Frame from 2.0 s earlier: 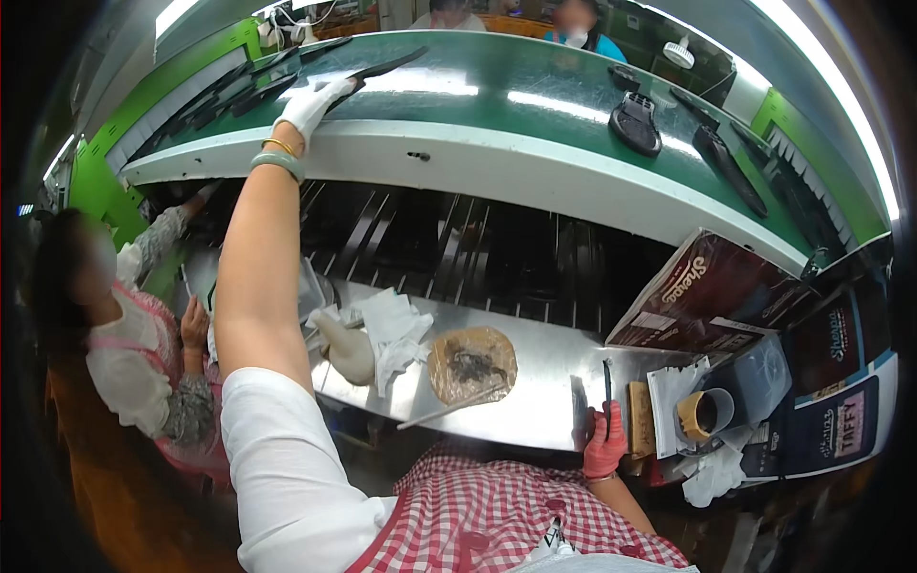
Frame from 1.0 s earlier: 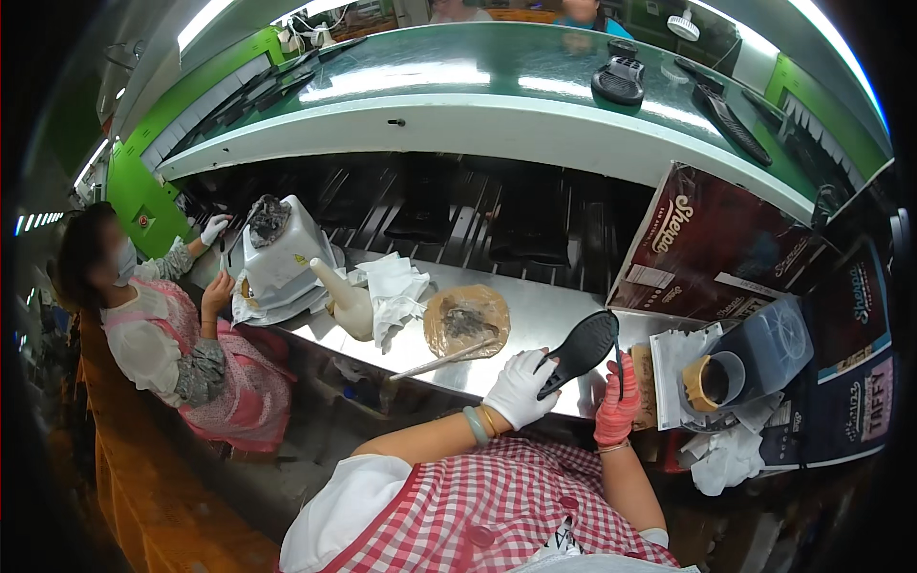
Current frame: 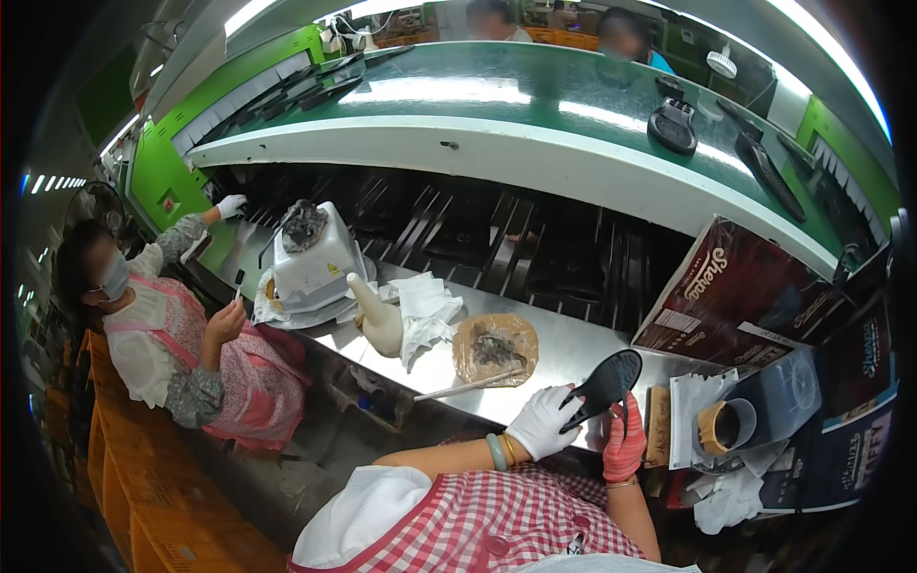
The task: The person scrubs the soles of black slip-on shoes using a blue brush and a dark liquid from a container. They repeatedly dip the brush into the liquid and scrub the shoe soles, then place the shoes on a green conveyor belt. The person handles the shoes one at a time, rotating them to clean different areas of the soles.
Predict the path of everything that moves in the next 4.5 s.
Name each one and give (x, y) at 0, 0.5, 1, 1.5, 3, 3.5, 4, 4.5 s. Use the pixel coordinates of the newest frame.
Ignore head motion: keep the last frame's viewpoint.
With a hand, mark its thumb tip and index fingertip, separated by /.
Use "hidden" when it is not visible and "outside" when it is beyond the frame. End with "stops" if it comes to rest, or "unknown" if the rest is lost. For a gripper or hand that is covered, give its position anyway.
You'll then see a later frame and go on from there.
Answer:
blue brush: (625, 410) (626, 407) (645, 394) (734, 437) (710, 442) (645, 429) (619, 447) (611, 460)
black shoe sole: (602, 388) (600, 389) (602, 386) (593, 401) (609, 402) (613, 404) (610, 387) (620, 409)
left hand: (577, 427)/(583, 398) (577, 424)/(580, 396) (582, 419)/(570, 388) (577, 409)/(593, 401) (574, 385)/(606, 397) (568, 384)/(611, 399) (560, 368)/(609, 380) (574, 375)/(625, 397)
right hand: (618, 420)/(630, 396) (620, 418)/(631, 395) (642, 427)/(655, 402) (750, 451)/(755, 436) (745, 442)/(733, 438) (673, 423)/(662, 417) (641, 443)/(635, 435) (629, 459)/(627, 448)

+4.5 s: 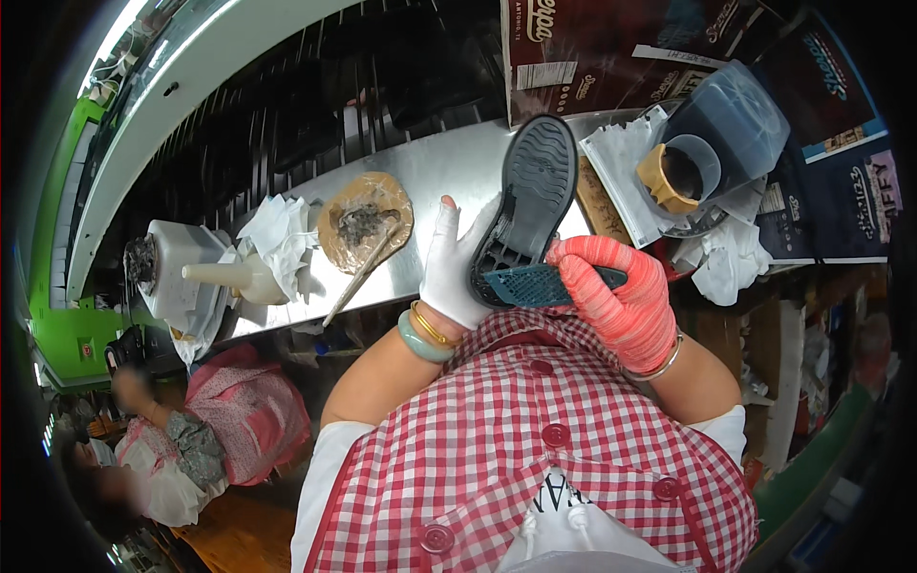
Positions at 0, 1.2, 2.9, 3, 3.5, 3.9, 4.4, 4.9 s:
blue brush: (542, 285) (532, 298) (641, 204) (598, 204) (557, 207) (577, 148) (564, 203) (529, 250)
black shoe sole: (527, 209) (550, 316) (505, 172) (508, 162) (498, 162) (508, 169) (501, 178) (489, 179)
left hand: (443, 200)/(527, 191) (493, 213)/(547, 266) (438, 205)/(497, 190) (446, 205)/(510, 181) (452, 226)/(509, 185) (463, 263)/(518, 191) (454, 260)/(515, 206) (421, 229)/(494, 196)
right hand: (565, 274)/(555, 259) (539, 280)/(528, 280) (695, 186)/(671, 183) (659, 182)/(628, 175) (603, 188)/(582, 173) (627, 129)/(601, 123) (606, 179)/(584, 169) (562, 233)/(546, 224)

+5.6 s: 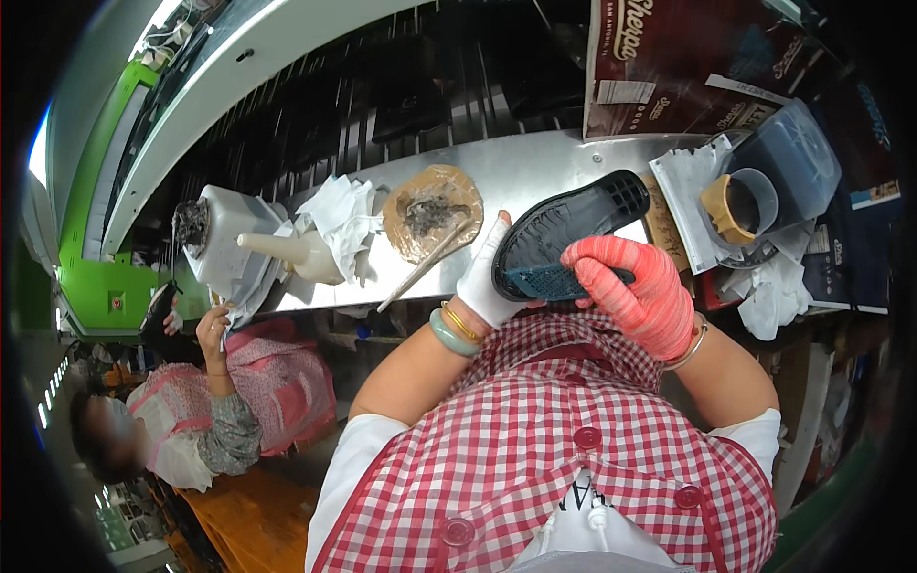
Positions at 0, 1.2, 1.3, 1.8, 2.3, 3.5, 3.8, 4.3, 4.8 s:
blue brush: (559, 282) (545, 250) (549, 252) (583, 247) (636, 256) (697, 200) (634, 188) (607, 177) (608, 190)
black shoe sole: (567, 232) (519, 268) (517, 268) (508, 268) (510, 265) outside outside stops
black shoe sole: hidden hidden hidden hidden hidden (102, 95) (102, 95) (169, 64) (192, 55)
left hand: (493, 213)/(554, 225) (484, 212)/(514, 237) (484, 212)/(514, 236) (477, 200)/(507, 222) (484, 205)/(516, 236) outside (499, 71)/(506, 44) (199, 73)/(170, 79) (194, 78)/(181, 87)
right hand: (584, 269)/(571, 257) (554, 227)/(545, 231) (558, 227)/(547, 231) (586, 225)/(575, 226) (648, 238)/(636, 238) (704, 259)/(719, 224) (641, 240)/(651, 216) (616, 225)/(618, 200) (613, 238)/(616, 209)

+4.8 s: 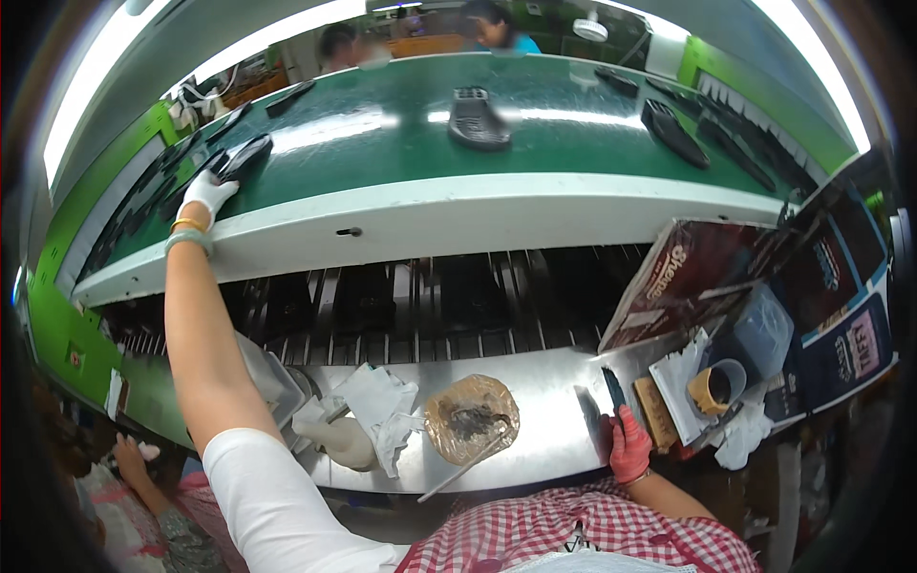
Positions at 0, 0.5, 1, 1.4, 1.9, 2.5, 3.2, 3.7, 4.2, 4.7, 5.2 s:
blue brush: (615, 393) (600, 393) (731, 388) (736, 382) (735, 388) (686, 432) (651, 459) (647, 476) (651, 485) (652, 490) (636, 500)
black shoe sole: (244, 159) (241, 139) (603, 437) (623, 444) (665, 434) (665, 441) (651, 439) (654, 438) (663, 458) (657, 494) (649, 505)
left hand: (234, 185)/(216, 185) (221, 195)/(223, 193) (539, 470)/(522, 439) (561, 441)/(580, 440) (594, 430)/(616, 428) (583, 434)/(614, 426) (565, 435)/(596, 417) (564, 429)/(601, 415) (577, 428)/(620, 429) (598, 431)/(636, 454) (607, 438)/(627, 462)
right hand: (617, 428)/(623, 408) (609, 429)/(614, 409) (740, 408)/(744, 387) (751, 375)/(747, 369) (752, 378)/(745, 373) (715, 415)/(703, 410) (670, 448)/(660, 442) (663, 467)/(658, 456) (667, 473)/(657, 465) (663, 472)/(649, 472) (644, 489)/(629, 486)

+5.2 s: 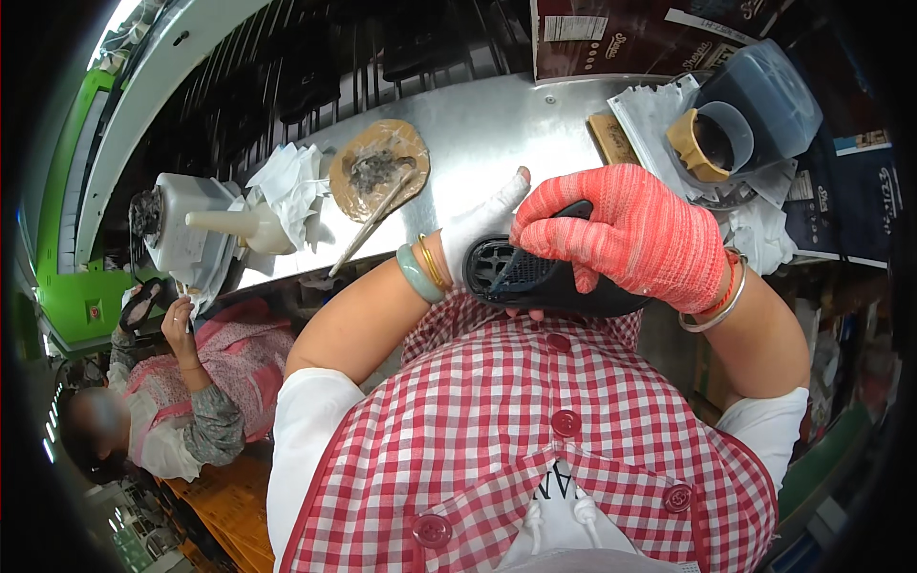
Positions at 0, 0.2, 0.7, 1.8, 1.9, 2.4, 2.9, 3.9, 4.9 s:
blue brush: (532, 261) (545, 262) (696, 181) (627, 180) (606, 177) (619, 158) (651, 126) (559, 241) (451, 178)
black shoe sole: (556, 276) (555, 279) (514, 159) (539, 149) (538, 149) (553, 153) (558, 172) (537, 172) (474, 193)
left hand: (518, 169)/(577, 224) (510, 162)/(566, 233) (460, 156)/(506, 146) (484, 177)/(545, 168) (486, 182)/(548, 169) (506, 219)/(564, 189) (513, 255)/(561, 216) (460, 181)/(531, 183) (439, 208)/(455, 166)
right hand: (536, 239)/(526, 236) (559, 239)/(547, 239) (745, 183)/(723, 171) (680, 162)/(652, 152) (656, 163)/(627, 152) (660, 156)/(637, 140) (698, 116)/(670, 106) (589, 225)/(572, 217) (453, 153)/(454, 163)

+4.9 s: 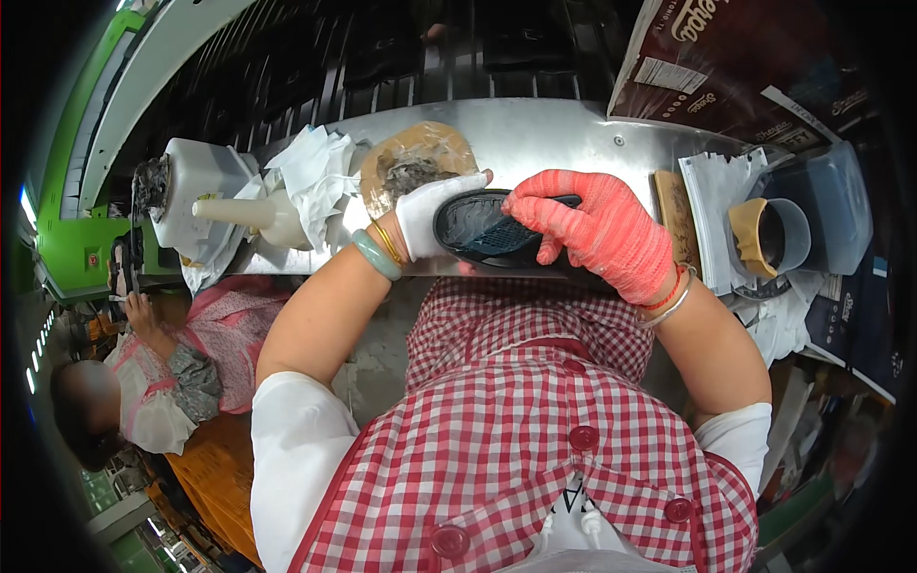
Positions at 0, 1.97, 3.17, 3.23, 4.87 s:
blue brush: (512, 231) (548, 260) (661, 199) (656, 192) (632, 183)
black shoe sole: (523, 233) (526, 224) outside stops
left hand: (484, 245)/(505, 194) (501, 181)/(524, 217) outside outside (134, 67)/(146, 46)
right hand: (522, 206)/(516, 209) (577, 313)/(571, 291) (667, 251)/(681, 231) (658, 246)/(671, 223) (606, 231)/(619, 199)

